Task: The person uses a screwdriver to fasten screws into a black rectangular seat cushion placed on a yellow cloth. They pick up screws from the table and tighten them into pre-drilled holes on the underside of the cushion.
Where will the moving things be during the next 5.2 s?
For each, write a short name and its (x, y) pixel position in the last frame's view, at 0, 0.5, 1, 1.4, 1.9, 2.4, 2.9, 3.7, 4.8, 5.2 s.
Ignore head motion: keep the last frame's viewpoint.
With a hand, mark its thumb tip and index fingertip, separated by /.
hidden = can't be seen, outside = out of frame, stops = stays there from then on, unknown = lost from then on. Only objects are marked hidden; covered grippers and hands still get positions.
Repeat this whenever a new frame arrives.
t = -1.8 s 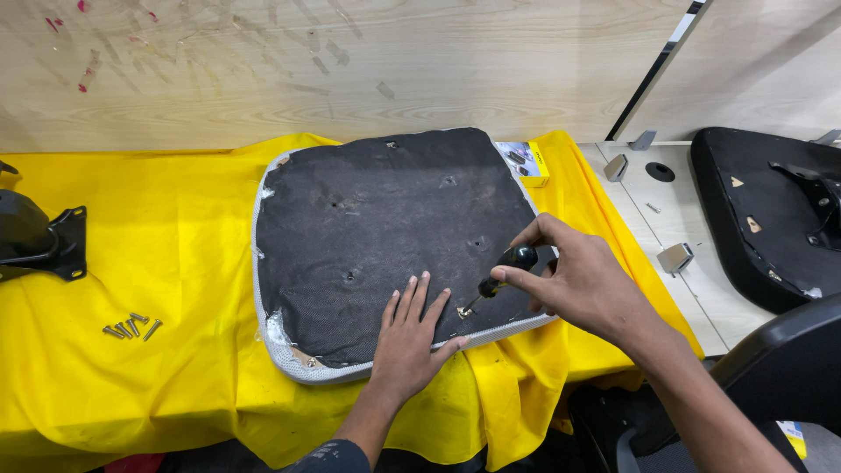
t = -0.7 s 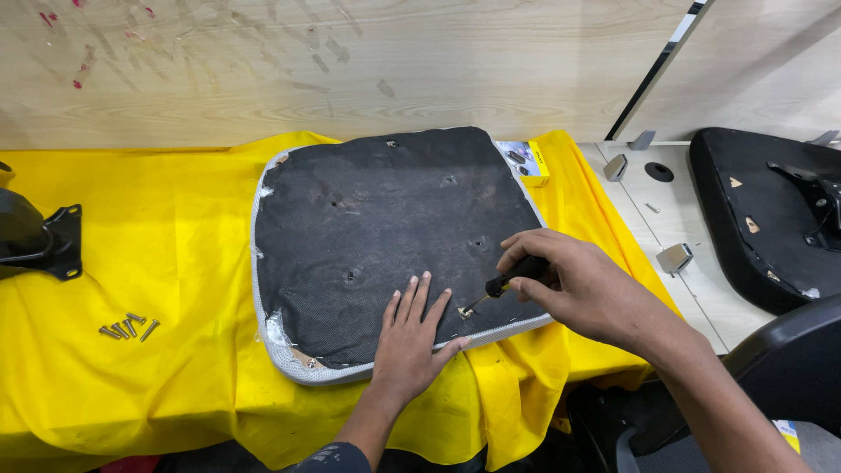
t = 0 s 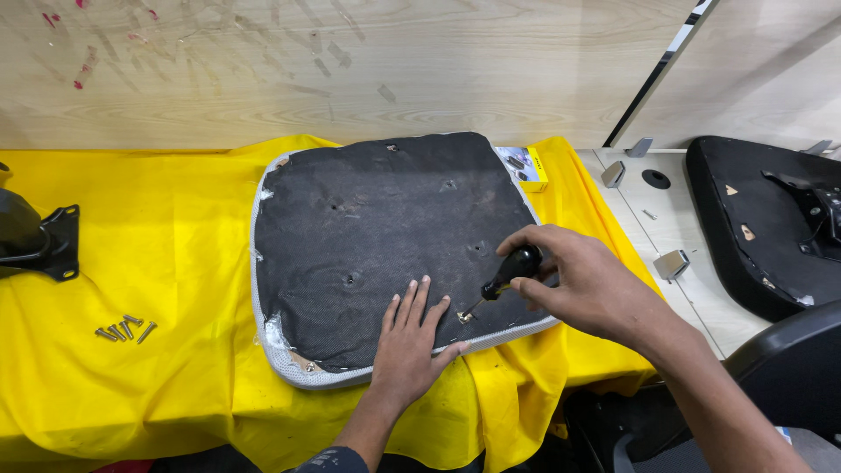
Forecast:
left hand: (469, 347)/(444, 300) (469, 349)/(445, 302) (470, 349)/(445, 301) (472, 349)/(446, 300) (472, 350)/(446, 300) (472, 351)/(446, 301) (469, 350)/(444, 300) (458, 369)/(450, 305) (454, 357)/(444, 298) (448, 357)/(446, 300)
right hand: (503, 285)/(497, 254) (508, 289)/(495, 255) (506, 290)/(496, 253) (509, 286)/(496, 246) (512, 279)/(507, 253) (512, 287)/(500, 263) (511, 288)/(492, 258) (484, 277)/(506, 266) (500, 271)/(519, 265) (514, 276)/(532, 253)

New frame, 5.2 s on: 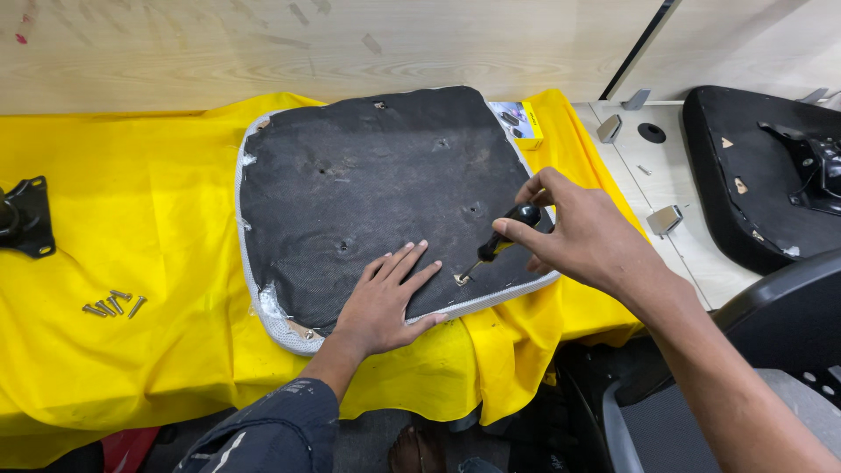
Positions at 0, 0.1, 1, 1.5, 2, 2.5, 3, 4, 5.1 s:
right hand: (509, 236)/(527, 212) (504, 240)/(505, 209) (519, 233)/(517, 201) (506, 229)/(511, 200) (503, 224)/(518, 194) (500, 229)/(508, 196) (506, 237)/(507, 209) (517, 238)/(510, 210) (523, 232)/(501, 202)

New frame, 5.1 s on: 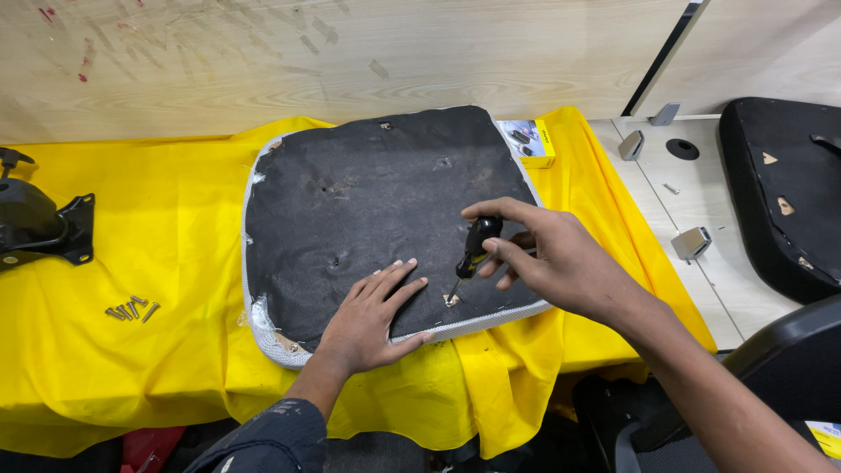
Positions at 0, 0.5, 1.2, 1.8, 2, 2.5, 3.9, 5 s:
black-handled screwdriver: (474, 251) (473, 253) (462, 250) (464, 252) (467, 253) (468, 250) (495, 252) (467, 249)
right hand: (484, 251)/(466, 220) (478, 254)/(455, 221) (470, 248)/(451, 216) (472, 253)/(448, 220) (467, 256)/(475, 223) (473, 252)/(470, 218) (494, 253)/(522, 229) (463, 248)/(482, 231)

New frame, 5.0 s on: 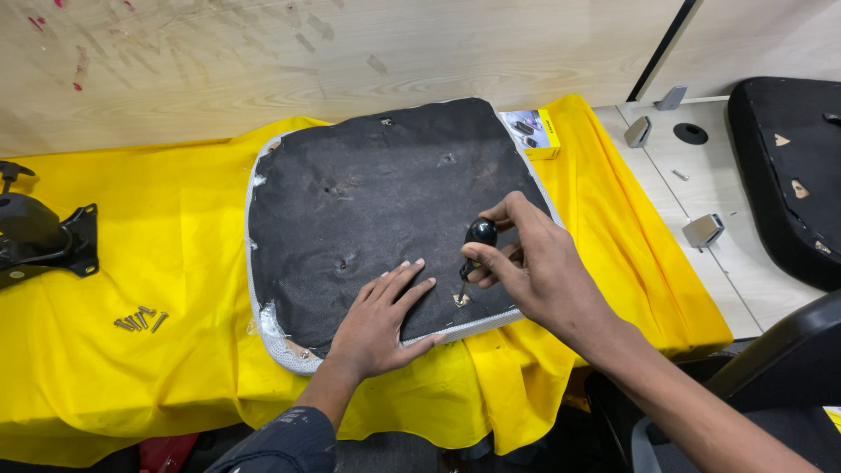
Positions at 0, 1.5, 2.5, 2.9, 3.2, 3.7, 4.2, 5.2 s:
black-handled screwdriver: (476, 251) (387, 295) (266, 290) (267, 291) (267, 291) (264, 292) (263, 295) (368, 308)
metal screw: (122, 325) (122, 325) (122, 325) (119, 331) (120, 341) (130, 347) (125, 346) (274, 319)
left hand: (440, 340)/(431, 281) (296, 335)/(291, 314) (140, 342)/(121, 326) (141, 337)/(129, 324) (140, 342)/(125, 339) (145, 345)/(137, 348) (142, 335)/(144, 336) (291, 319)/(290, 308)
right hand: (471, 250)/(490, 232) (398, 314)/(400, 300) (272, 298)/(291, 298) (273, 302)/(290, 302) (273, 303)/(290, 302) (270, 304)/(284, 303) (270, 305)/(285, 303) (360, 324)/(373, 340)

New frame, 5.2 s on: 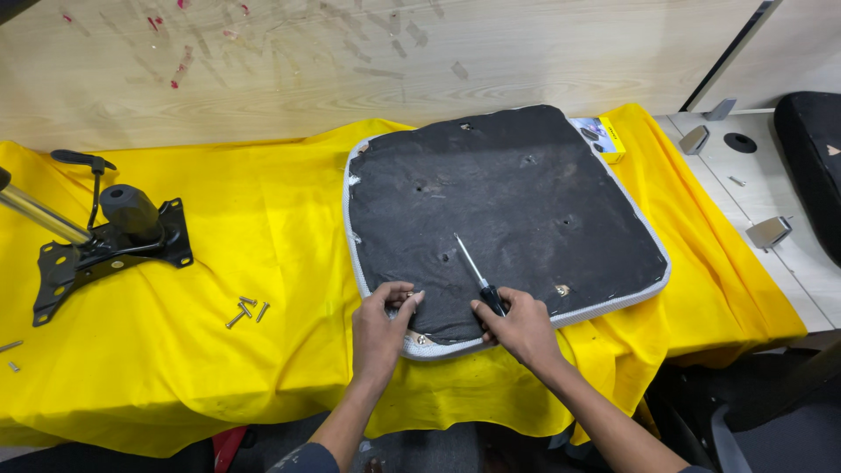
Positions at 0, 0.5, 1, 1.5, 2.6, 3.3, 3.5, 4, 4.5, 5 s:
black-handled screwdriver: (486, 289) (481, 290) (474, 291) (377, 275) (311, 273) stops
black seat cushion with grey edge: (497, 222) (497, 222) (497, 222) (497, 222) (494, 217) (492, 237) (494, 233) (505, 226) (515, 222) (519, 231)
metal screw: (411, 297) (397, 284) (347, 261) hidden (273, 267) stops
left hand: (420, 298)/(413, 289) (400, 283)/(383, 264) (353, 258)/(345, 252) (294, 272)/(287, 265) (378, 215)/(349, 219) (372, 197)/(350, 227) (367, 195)/(352, 226) (339, 229)/(355, 263) (390, 296)/(411, 345) (435, 343)/(465, 379)
right hand: (475, 305)/(486, 320) (474, 306)/(483, 318) (469, 304)/(483, 312) (371, 285)/(381, 282) (555, 231)/(594, 213) (572, 186)/(605, 218) (575, 177)/(609, 211) (548, 124)/(577, 140) (497, 116)/(520, 117) (473, 137)/(484, 118)

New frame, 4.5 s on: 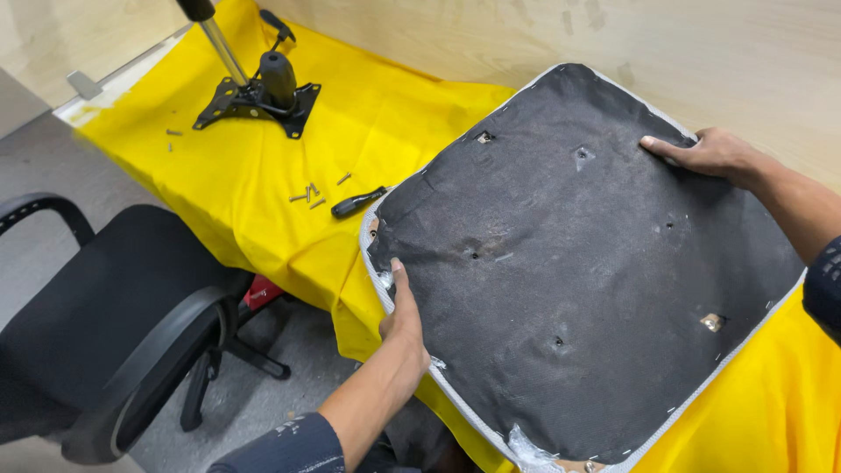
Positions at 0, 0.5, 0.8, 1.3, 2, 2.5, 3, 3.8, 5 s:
black-handled screwdriver: (363, 201) (363, 201) (363, 201) (363, 201) (363, 201) (363, 201) (372, 205) (490, 229) (501, 251)
black seat cushion with grey edge: (578, 272) (576, 283) (583, 304) (570, 294) stops
metal screw: (317, 204) (317, 204) (317, 204) (317, 204) (317, 204) (317, 204) (317, 204) (351, 197) (366, 260)
left hand: (397, 262)/(403, 318) (407, 328)/(428, 381) (415, 336)/(424, 379) (374, 270)/(361, 263) (310, 216)/(304, 209) (295, 203)/(297, 194) (307, 215)/(302, 199) (356, 200)/(357, 194) (359, 260)/(371, 251)
right hand: (647, 149)/(686, 165) (604, 160)/(638, 146) (619, 197)/(639, 174) (587, 244)/(624, 210) (448, 255)/(506, 242) (353, 231)/(355, 203) (355, 240)/(347, 213) (529, 221)/(509, 227) (540, 254)/(524, 259)

